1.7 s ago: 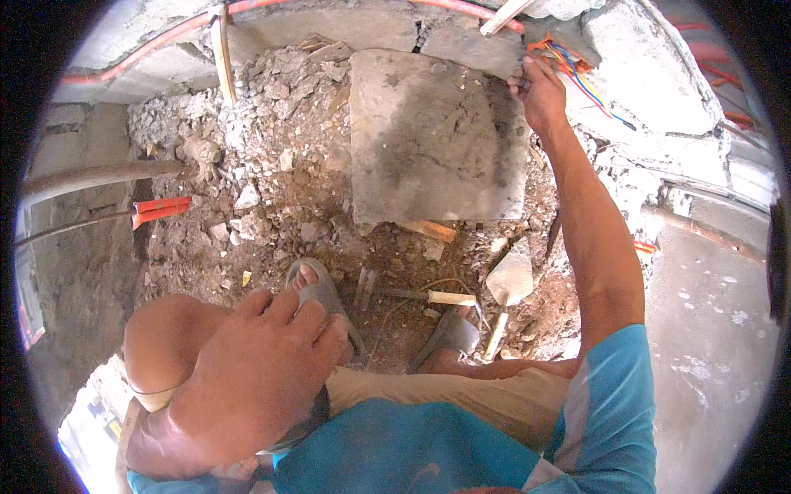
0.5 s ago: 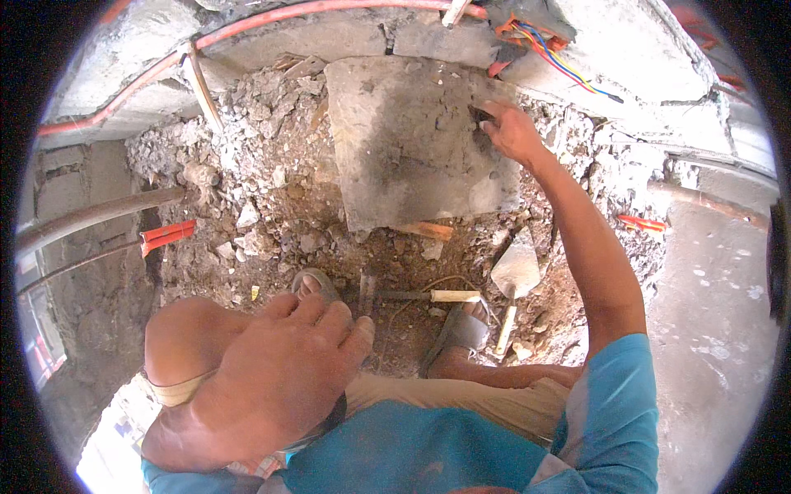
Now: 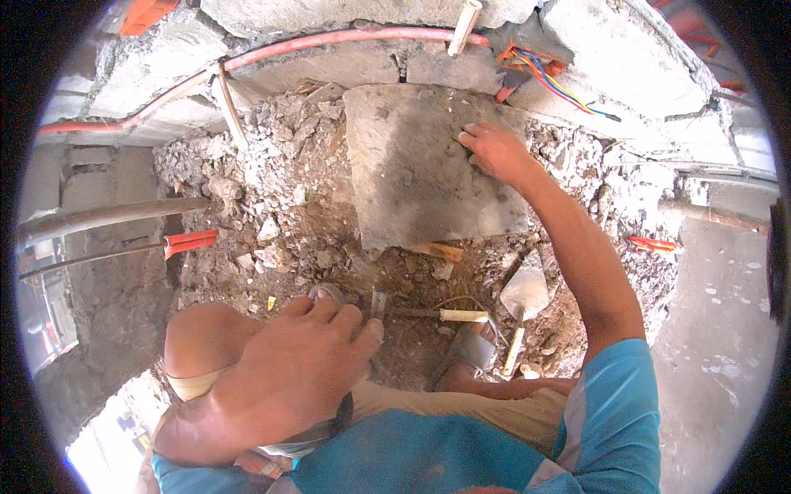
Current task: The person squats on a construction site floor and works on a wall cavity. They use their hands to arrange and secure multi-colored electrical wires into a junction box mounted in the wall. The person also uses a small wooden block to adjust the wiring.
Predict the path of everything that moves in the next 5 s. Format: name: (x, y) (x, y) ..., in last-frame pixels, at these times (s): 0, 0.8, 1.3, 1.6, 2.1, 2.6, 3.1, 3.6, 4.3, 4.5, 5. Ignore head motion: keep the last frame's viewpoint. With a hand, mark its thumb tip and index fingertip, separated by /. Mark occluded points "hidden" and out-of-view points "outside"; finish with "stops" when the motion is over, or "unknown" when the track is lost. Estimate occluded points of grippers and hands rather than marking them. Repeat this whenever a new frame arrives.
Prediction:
small dark lump of mortar: (470, 151) (460, 150) (460, 146) (460, 151) (463, 153) (467, 151) (468, 148) hidden hidden hidden (468, 63)
left hand: (355, 367)/(366, 331) (357, 365)/(364, 340) (363, 362)/(367, 339) (369, 365)/(376, 337) (374, 370)/(380, 334) (375, 367)/(394, 338) (372, 343)/(383, 303) (375, 302)/(374, 270) (422, 140)/(416, 145) (443, 86)/(448, 88) (469, 64)/(471, 70)
right hand: (475, 149)/(464, 139) (450, 154)/(460, 136) (452, 152)/(463, 140) (456, 156)/(466, 144) (461, 162)/(466, 147) (461, 159)/(473, 143) (468, 136)/(475, 133) (498, 88)/(498, 81) (481, 55)/(484, 58) (468, 56)/(478, 57) (478, 56)/(480, 57)

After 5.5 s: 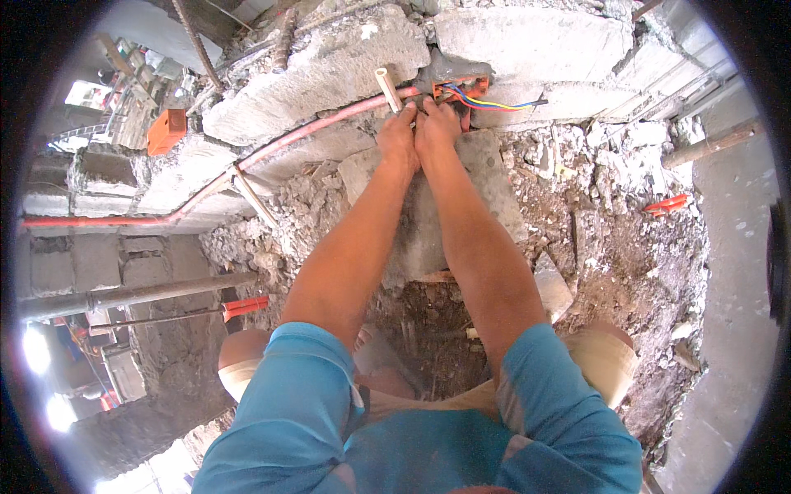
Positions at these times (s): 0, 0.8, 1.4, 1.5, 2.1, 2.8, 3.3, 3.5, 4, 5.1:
small dark lump of mortar: (418, 109) (421, 113) (396, 118) (402, 113) (406, 120) hidden hidden hidden hidden hidden
left hand: (407, 103)/(416, 108) (413, 102)/(413, 108) (394, 130)/(407, 134) (405, 131)/(419, 139) (379, 301)/(378, 273) (392, 316)/(392, 286) (422, 290)/(415, 286) (435, 167)/(417, 175) (440, 107)/(435, 130) (437, 111)/(435, 110)
right hand: (425, 97)/(430, 97) (427, 109)/(431, 102) (408, 108)/(412, 103) (423, 103)/(427, 93) (420, 111)/(412, 109) (416, 102)/(416, 107) (431, 131)/(444, 127) (433, 120)/(434, 100) (469, 13)/outside (452, 24)/outside

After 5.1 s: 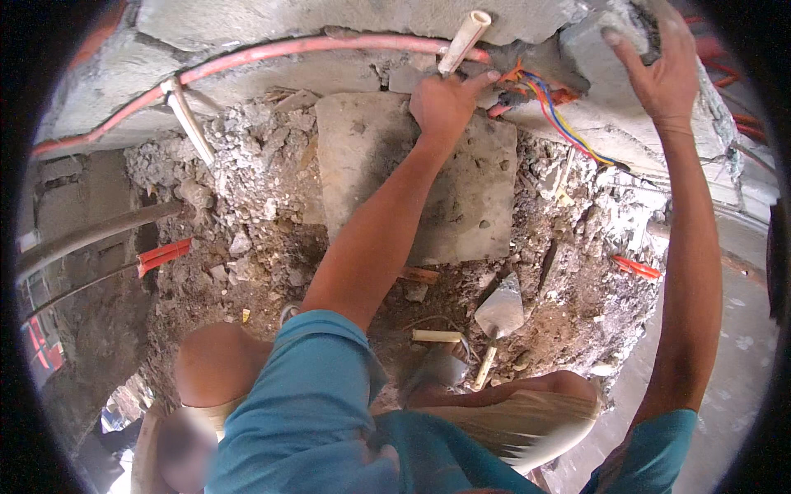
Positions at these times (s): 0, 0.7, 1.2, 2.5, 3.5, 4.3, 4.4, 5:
left hand: (473, 84)/(471, 81) (467, 70)/(450, 92) (487, 76)/(457, 93) (490, 69)/(461, 95) (513, 65)/(498, 96) (511, 61)/(525, 83) (513, 61)/(527, 83) (516, 62)/(527, 92)
right hand: (604, 31)/outside (609, 36)/outside (610, 39)/(648, 2) (607, 31)/outside (570, 92)/(591, 108) (575, 90)/(599, 106) (575, 89)/(600, 107) (574, 84)/(594, 103)

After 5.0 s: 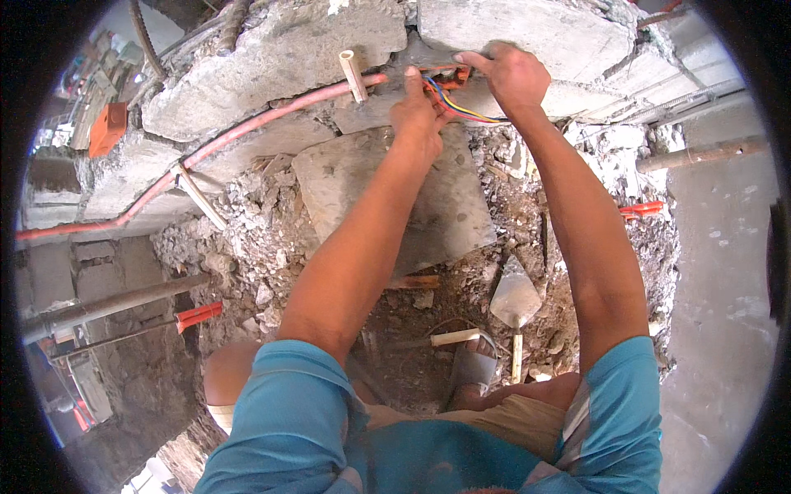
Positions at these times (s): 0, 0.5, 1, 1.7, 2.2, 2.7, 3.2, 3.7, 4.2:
multi-colored wire bundle: (460, 111) (446, 96) (445, 101) (455, 105) (442, 90) (456, 100) (453, 102) (455, 99) (446, 95)
right hand: (460, 60)/(492, 66) (423, 61)/(466, 60) (438, 71)/(451, 71) (420, 66)/(415, 63) (442, 71)/(423, 55) (453, 69)/(430, 52) (465, 80)/(435, 61) (451, 62)/(426, 32) (455, 68)/(430, 38)

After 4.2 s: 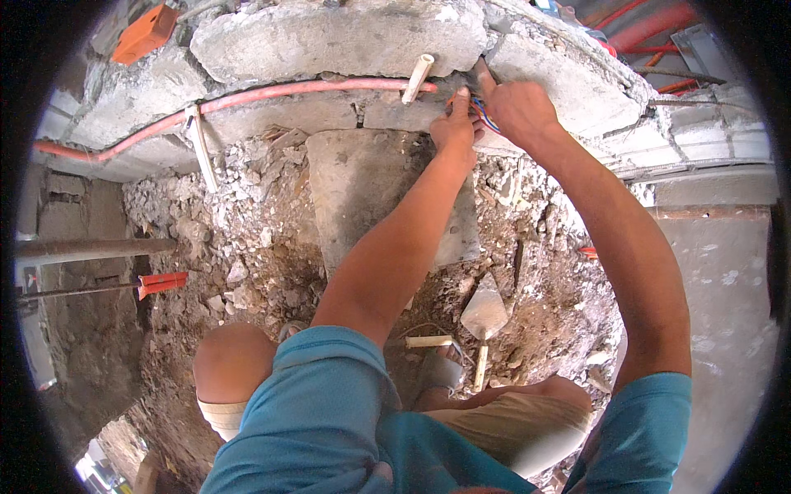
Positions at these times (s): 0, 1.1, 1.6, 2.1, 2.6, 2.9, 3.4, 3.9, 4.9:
multi-colored wire bundle: (486, 120) (496, 132) (499, 128) (491, 120) (507, 132) (500, 128) (493, 126) (497, 131) (504, 131)
left hand: (463, 89)/(470, 106) (462, 92)/(472, 108) (465, 88)/(470, 107) (444, 88)/(452, 102) (457, 84)/(466, 107) (450, 80)/(468, 106) (451, 79)/(472, 104) (453, 82)/(468, 107) (426, 96)/(446, 116)
right hand: (498, 100)/(484, 67) (496, 109)/(470, 87) (503, 103)/(488, 80) (558, 110)/(558, 94) (552, 127)/(559, 143) (497, 96)/(528, 104) (478, 94)/(511, 108) (489, 95)/(517, 109) (524, 159)/(533, 164)

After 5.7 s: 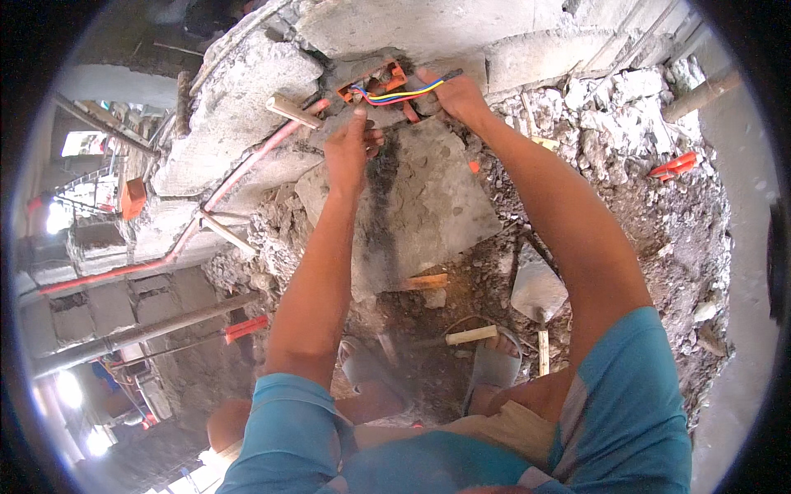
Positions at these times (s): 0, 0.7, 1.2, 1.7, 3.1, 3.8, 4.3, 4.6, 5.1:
multi-colored wire bundle: (400, 96) (413, 95) (419, 92) (406, 93) hidden (415, 99) (406, 97) stops
left hand: (360, 112)/(372, 125) (382, 87)/(394, 94) (388, 86)/(404, 91) (376, 91)/(390, 92) (403, 92)/(410, 98) (386, 104)/(400, 106) (373, 103)/(389, 109) (372, 113)/(388, 122) (366, 106)/(384, 115)
right hand: (418, 79)/(436, 98) (409, 66)/(429, 95) (415, 67)/(430, 83) (406, 62)/(419, 87) (433, 68)/(431, 64) (413, 75)/(427, 90) (409, 75)/(419, 85) (414, 70)/(426, 85) (402, 67)/(414, 84)

